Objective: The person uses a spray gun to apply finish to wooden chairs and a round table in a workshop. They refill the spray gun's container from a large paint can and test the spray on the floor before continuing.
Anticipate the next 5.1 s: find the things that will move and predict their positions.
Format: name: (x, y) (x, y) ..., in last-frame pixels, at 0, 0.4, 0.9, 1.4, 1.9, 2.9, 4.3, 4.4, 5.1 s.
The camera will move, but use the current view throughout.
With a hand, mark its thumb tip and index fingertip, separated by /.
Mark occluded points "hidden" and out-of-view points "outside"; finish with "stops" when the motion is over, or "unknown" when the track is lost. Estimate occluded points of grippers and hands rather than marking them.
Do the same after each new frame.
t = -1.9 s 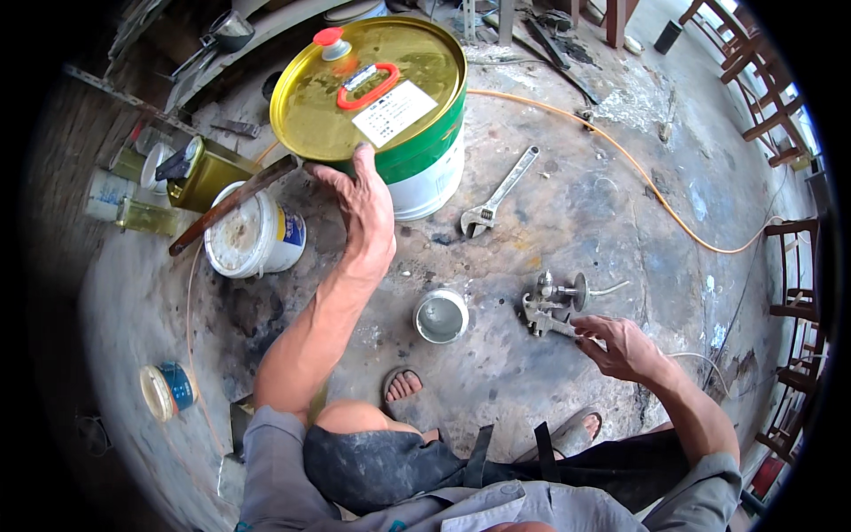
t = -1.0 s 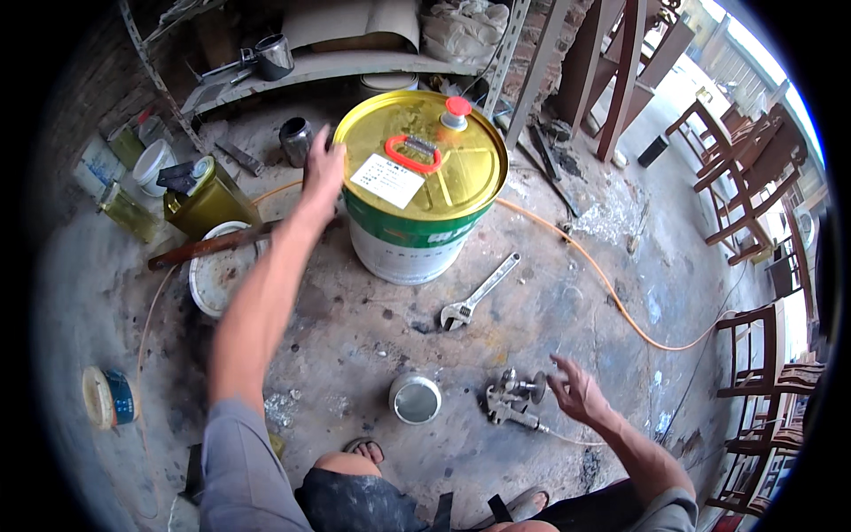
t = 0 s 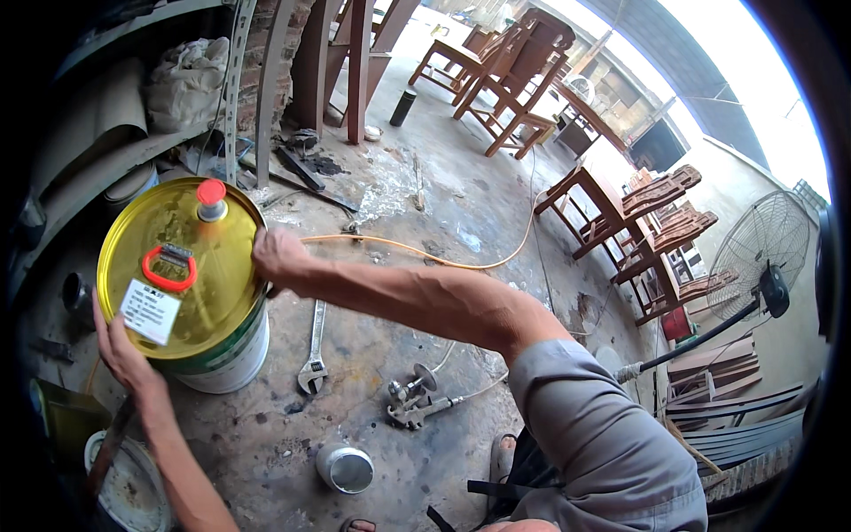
large green and white paint can with gold lid: (189, 283) (173, 296) (171, 304) (152, 305) (157, 303) (156, 296) (167, 306) (171, 307) (226, 311)
small red screw cap: (210, 192) (210, 192) (199, 233) (166, 261) (173, 259) (149, 230) (360, 362) stops
left hand: (114, 314)/(100, 284) (92, 268)/(99, 247) (120, 329)/(94, 327) (73, 286)/(72, 269) (76, 279)/(81, 272) (66, 285)/(69, 277) (78, 270)/(85, 262) (77, 268)/(79, 258) (131, 231)/(136, 216)
right hand: (274, 289)/(270, 252) (228, 359)/(227, 330) (193, 242)/(187, 191) (160, 263)/(181, 227) (176, 256)/(196, 241) (151, 230)/(143, 224) (220, 257)/(219, 282) (227, 265)/(221, 285) (295, 357)/(287, 335)

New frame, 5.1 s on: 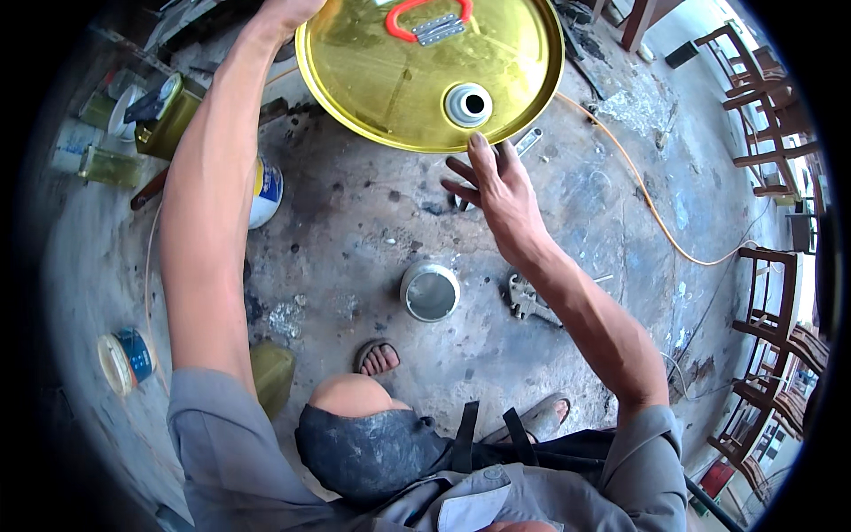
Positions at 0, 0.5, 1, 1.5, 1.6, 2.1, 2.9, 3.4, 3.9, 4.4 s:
large green and white paint can with gold lid: (428, 66) (438, 79) (449, 84) (467, 113) (473, 122) (492, 147) (491, 170) (481, 172) (475, 176) (476, 181)
metal spray gun cup: (429, 290) (428, 291) (495, 279) (501, 294) (503, 299) (508, 314) (506, 325) (501, 329) stops
left hand: outside outside outside (409, 11)/outside (418, 24)/(427, 1) (453, 77)/(461, 38) (470, 161)/(504, 119) (473, 201)/(515, 169) (484, 212)/(519, 181) (489, 225)/(526, 197)
right hand: (472, 142)/(476, 128) (449, 319)/(443, 310) (525, 295)/(535, 288) (532, 282)/(527, 275) (530, 282)/(522, 274) (533, 301)/(529, 294) (526, 312)/(531, 308) (520, 315)/(523, 310) (516, 320)/(525, 315) (512, 322)/(520, 317)

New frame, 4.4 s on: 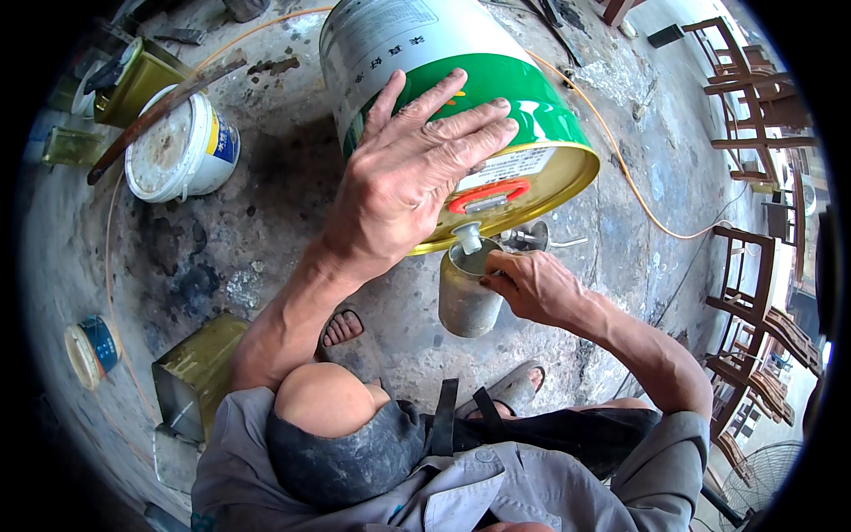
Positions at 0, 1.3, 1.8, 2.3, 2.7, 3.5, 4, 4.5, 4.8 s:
large green and white paint can with gold lid: (452, 113) (447, 112) (450, 110) (449, 111) (450, 111) (453, 104) (452, 89) (400, 5) outside
metal spray gun cup: (471, 291) (462, 292) (465, 291) (462, 292) (464, 290) (470, 287) (493, 252) (477, 211) (448, 228)
left hand: (465, 163)/(509, 131) (460, 180)/(516, 156) (475, 181)/(516, 150) (472, 182)/(514, 150) (471, 178)/(513, 146) (465, 144)/(500, 101) outside outside outside
right hand: (487, 282)/(496, 277) (483, 288)/(491, 284) (484, 289)/(493, 284) (483, 289)/(490, 283) (482, 290)/(492, 286) (485, 288)/(497, 282) (511, 271)/(526, 265) (495, 265)/(501, 251) (456, 270)/(464, 258)

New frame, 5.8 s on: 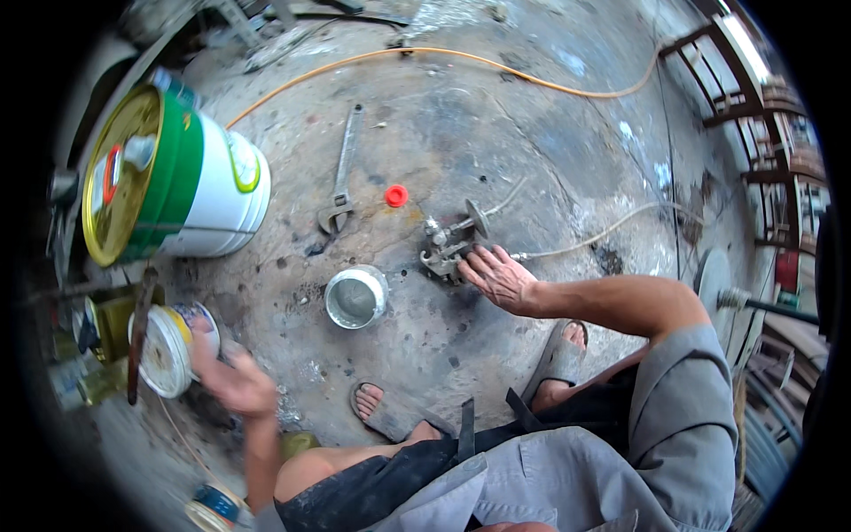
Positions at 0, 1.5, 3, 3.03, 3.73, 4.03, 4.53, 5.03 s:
metal spray gun with air hose: (452, 249) (423, 262) (514, 216) (514, 216) (458, 199) (390, 285) (391, 301) (388, 305)
left hand: (229, 346)/(198, 328) (521, 316)/(535, 303) (528, 368)/(534, 357) (529, 368)/(534, 358) (519, 352)/(504, 293) (479, 318)/(469, 296) (453, 313)/(446, 294) (451, 311)/(447, 300)
right hand: (481, 283)/(462, 261) (423, 281)/(416, 258) (496, 231)/(507, 231) (498, 230)/(507, 230) (418, 279)/(394, 193) (391, 328)/(357, 271) (424, 331)/(373, 287) (398, 316)/(321, 295)

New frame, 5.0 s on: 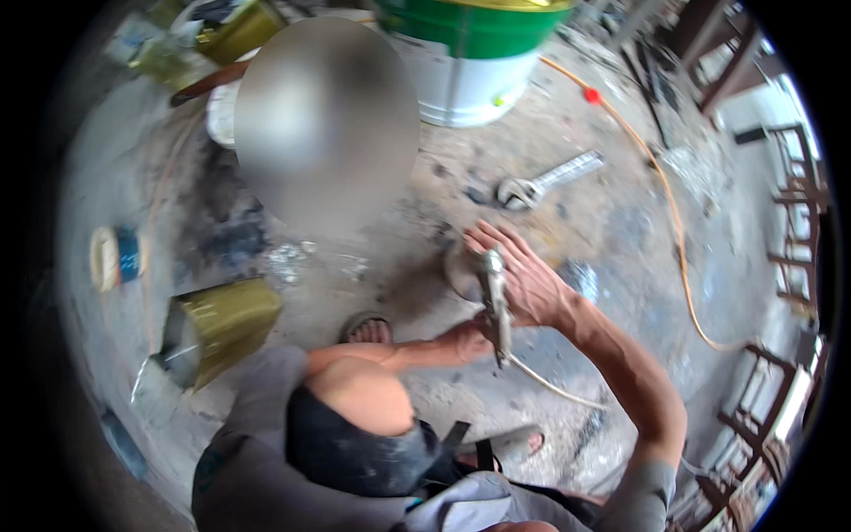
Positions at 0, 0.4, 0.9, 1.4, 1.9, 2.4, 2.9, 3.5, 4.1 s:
metal spray gun cup: (461, 271) (440, 273) (470, 271) (487, 292) (489, 300) (560, 335) (563, 373) (596, 344) (600, 353)
metal spray gun with air hose: (493, 299) (505, 300) (509, 321) (535, 334) (557, 322) (642, 302) (604, 330) (629, 321) (645, 328)
left hand: (497, 345)/(503, 335) (457, 295)/(452, 243) (501, 306)/(483, 249) (504, 331)/(512, 256) (519, 317)/(513, 255) (452, 353)/(468, 318) (408, 364)/(425, 340) (397, 360)/(417, 342) (397, 360)/(417, 341)
right hand: (488, 314)/(472, 236) (479, 309)/(466, 254) (476, 300)/(514, 255) (495, 312)/(521, 265) (518, 361)/(547, 313) (610, 316)/(610, 301) (596, 338)/(603, 314) (614, 327)/(628, 300) (631, 332)/(642, 311)

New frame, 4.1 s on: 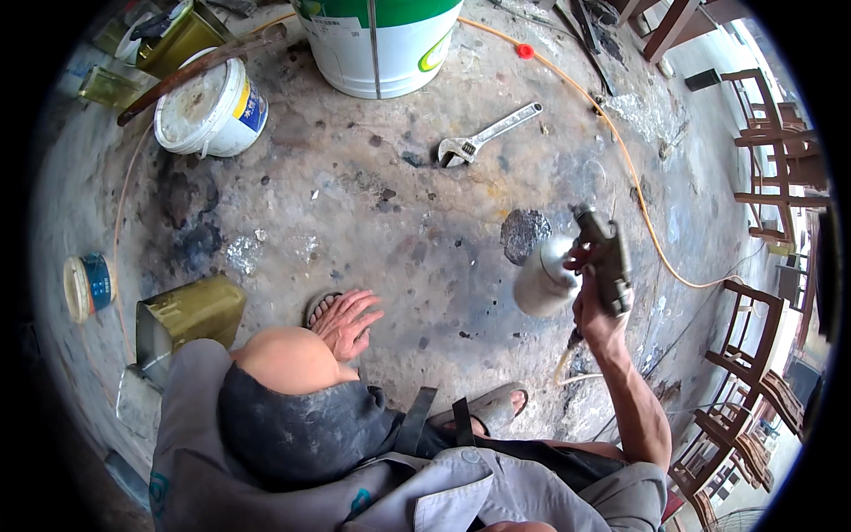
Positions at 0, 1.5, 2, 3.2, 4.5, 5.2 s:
metal spray gun cup: (545, 279) (550, 274) (517, 308) (502, 302) (508, 318) (535, 277)
metal spray gun with air hose: (604, 259) (617, 250) (549, 276) (524, 273) (528, 290) (579, 242)
right hand: (590, 265)/(597, 243) (591, 259)/(601, 235) (536, 289)/(548, 244) (513, 294)/(519, 240) (519, 304)/(522, 255) (567, 250)/(572, 211)

